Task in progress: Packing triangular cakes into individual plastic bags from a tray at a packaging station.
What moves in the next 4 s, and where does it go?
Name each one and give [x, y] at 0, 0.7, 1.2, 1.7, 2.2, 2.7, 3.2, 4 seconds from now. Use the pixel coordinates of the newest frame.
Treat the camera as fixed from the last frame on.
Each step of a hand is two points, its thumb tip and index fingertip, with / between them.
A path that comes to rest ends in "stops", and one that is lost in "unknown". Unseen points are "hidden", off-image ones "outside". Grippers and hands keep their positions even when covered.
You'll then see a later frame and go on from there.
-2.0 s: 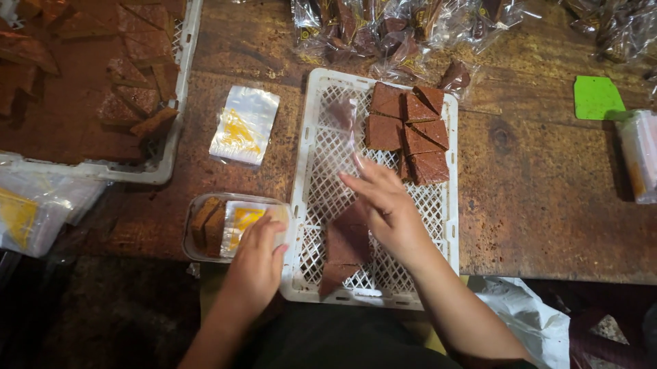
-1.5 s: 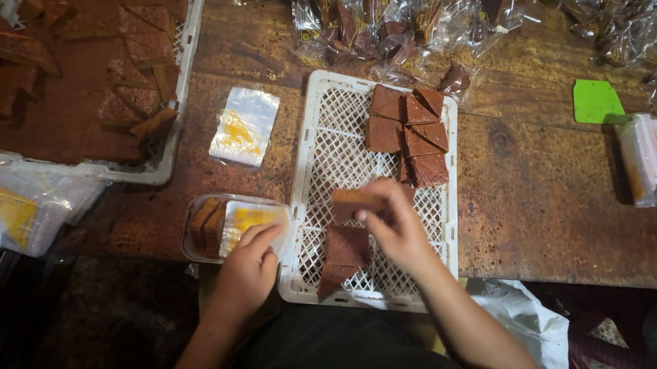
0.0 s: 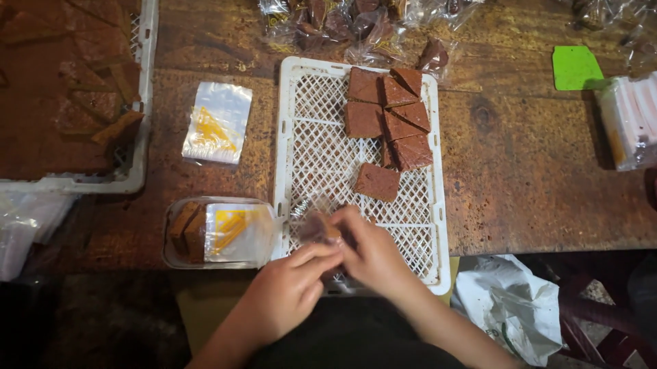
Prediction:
triangular brown cake: [349, 211] [357, 198] [290, 237] hidden hidden hidden hidden hidden
triangular brown cake: [322, 276] [322, 276] [322, 276] [322, 276] [312, 260] [313, 262] [323, 240] [309, 246]
left hand: [310, 277]/[337, 256] [264, 247]/[260, 241] [285, 281]/[313, 251] [260, 264]/[271, 259] [269, 265]/[287, 230] [287, 258]/[306, 224] [299, 259]/[319, 219] [283, 249]/[297, 206]
right hand: [334, 246]/[323, 235] [356, 211]/[368, 190] [313, 260]/[317, 226] [365, 222]/[371, 199] [321, 274]/[314, 260] [314, 277]/[312, 243] [324, 248]/[333, 229] [331, 252]/[325, 253]

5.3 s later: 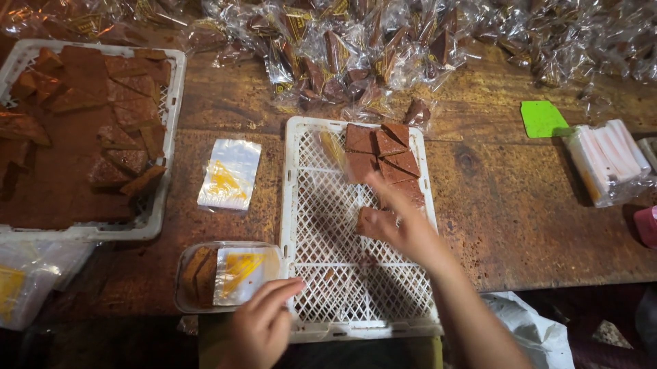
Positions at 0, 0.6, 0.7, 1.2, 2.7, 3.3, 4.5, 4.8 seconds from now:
triangular brown cake: hidden hidden hidden [350, 238] [303, 290] hidden hidden hidden
triangular brown cake: hidden hidden hidden hidden [334, 243] [334, 243] [328, 245] [298, 288]
left hand: [281, 306]/[302, 287] [260, 310]/[278, 293] [259, 306]/[276, 291] [273, 279]/[273, 272] [287, 298]/[301, 262] [272, 294]/[273, 296] [278, 303]/[280, 300] [285, 297]/[299, 262]
right hand: [374, 222]/[365, 185] [413, 185]/[427, 162] [413, 199]/[420, 172] [379, 205]/[403, 185] [319, 307]/[307, 288] [361, 264]/[369, 232] [348, 253]/[338, 238] [315, 302]/[299, 285]

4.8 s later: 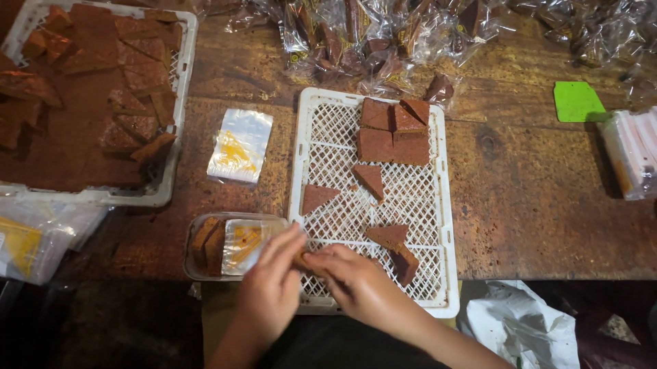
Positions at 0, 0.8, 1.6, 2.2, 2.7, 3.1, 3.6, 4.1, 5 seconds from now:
triangular brown cake: [388, 237] [405, 234] [339, 185] hidden hidden hidden hidden hidden hidden
triangular brown cake: hidden [369, 272] [369, 272] [360, 244] [360, 222] hidden hidden hidden hidden
triangular brown cake: [404, 266] [404, 266] hidden hidden hidden [421, 248] [318, 237] hidden hidden
left hand: [292, 271]/[308, 237] [270, 267]/[268, 269] [297, 272]/[299, 258] [282, 269]/[294, 254] [295, 269]/[303, 257] [273, 265]/[278, 257] [325, 290]/[348, 262] [282, 263]/[286, 257] [276, 269]/[275, 267]
right hand: [322, 278]/[307, 260] [398, 254]/[409, 211] [380, 258]/[373, 219] [378, 257]/[369, 246] [395, 257]/[381, 230] [408, 257]/[413, 255] [337, 250]/[331, 241] [319, 204]/[327, 187] [392, 189]/[385, 172]

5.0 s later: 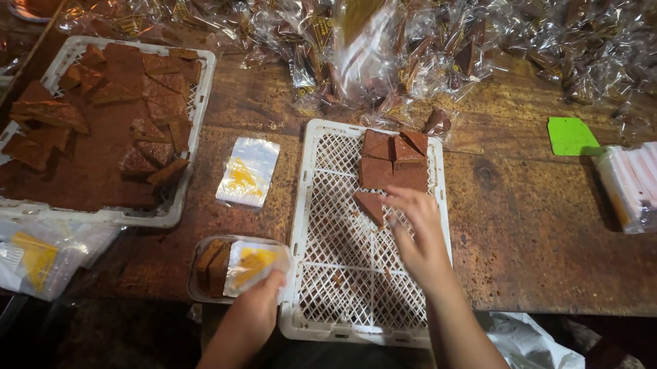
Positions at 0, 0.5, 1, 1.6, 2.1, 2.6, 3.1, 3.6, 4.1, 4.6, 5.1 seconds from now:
triangular brown cake: [371, 205] [335, 229] [343, 254] hidden hidden hidden hidden hidden hidden hidden hidden
triangular brown cake: hidden hidden hidden hidden [365, 226] [315, 282] hidden hidden hidden hidden hidden
triangular brown cake: hidden hidden hidden hidden [351, 269] [351, 269] [351, 269] [334, 257] [347, 200] hidden hidden
left hand: [277, 291]/[276, 289] [270, 287]/[279, 265] [296, 285]/[301, 275] [271, 288]/[275, 285] [280, 287]/[291, 266] [307, 293]/[319, 250] [280, 291]/[284, 290] [279, 275]/[289, 256] [298, 287]/[303, 266] [271, 285]/[270, 285] [275, 284]/[286, 266]
right hand: [390, 215]/[383, 199] [353, 240]/[342, 229] [361, 255]/[331, 232] [406, 149]/[419, 140] [371, 241]/[373, 234] [331, 296]/[330, 295] [364, 236]/[360, 198] [341, 266]/[334, 253] [367, 220]/[348, 203] [369, 163]/[375, 148] [362, 245]/[361, 231]

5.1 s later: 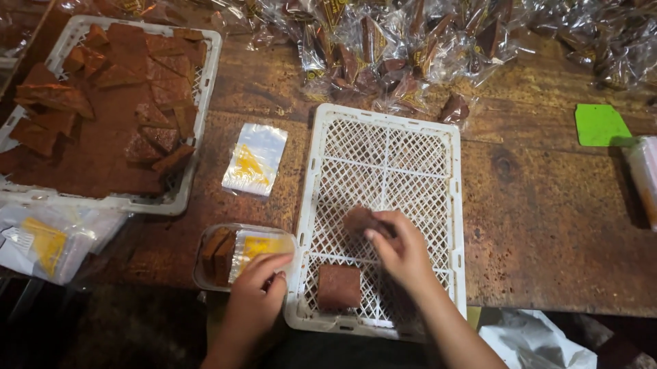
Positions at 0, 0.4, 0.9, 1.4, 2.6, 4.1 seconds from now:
triangular brown cake: [363, 220] [340, 283] hidden hidden hidden hidden
square brown cake piece: hidden [403, 248] [403, 248] [397, 223] hidden hidden
left hand: [282, 276]/[292, 258] [323, 293]/[341, 256] [283, 284]/[279, 290] [279, 279]/[299, 261] [333, 308]/[357, 289] [285, 290]/[289, 281]
right hand: [371, 239]/[370, 225] [338, 290]/[338, 276] [422, 221]/[430, 215] [396, 234]/[411, 217] [361, 272]/[346, 262] [327, 231]/[334, 222]

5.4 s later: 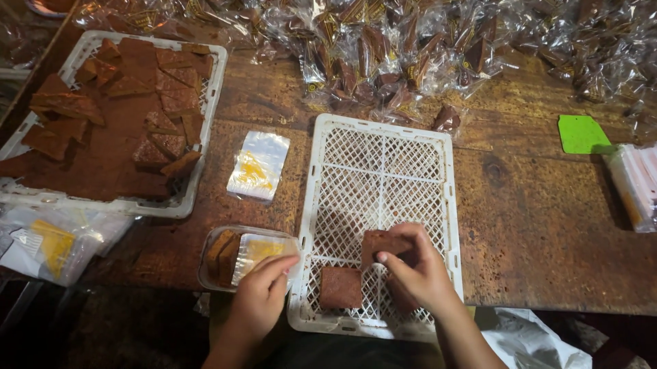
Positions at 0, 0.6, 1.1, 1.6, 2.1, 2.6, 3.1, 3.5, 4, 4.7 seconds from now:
square brown cake piece: [340, 287] [340, 287] [363, 247] [392, 214] [316, 265] hidden hidden hidden hidden hidden
square brown cake piece: [411, 288] [411, 288] [411, 288] [411, 288] [411, 288] [411, 288] [411, 288] [411, 288] [388, 280] [319, 278]
left hand: [283, 276]/[298, 258] [290, 281]/[296, 273] [279, 278]/[281, 276] [276, 282]/[298, 257] [323, 297]/[345, 269] [289, 283]/[283, 287] [302, 279]/[316, 252] [296, 284]/[300, 273] [286, 275]/[287, 273] [308, 287]/[318, 250]
right hand: [382, 259]/[387, 238] [388, 253]/[371, 224] [378, 256]/[378, 248] [402, 244]/[406, 233] [345, 289]/[339, 276] [386, 288]/[361, 271] [336, 292]/[327, 273] [439, 281]/[437, 242] [397, 291]/[405, 281] [354, 310]/[327, 285]

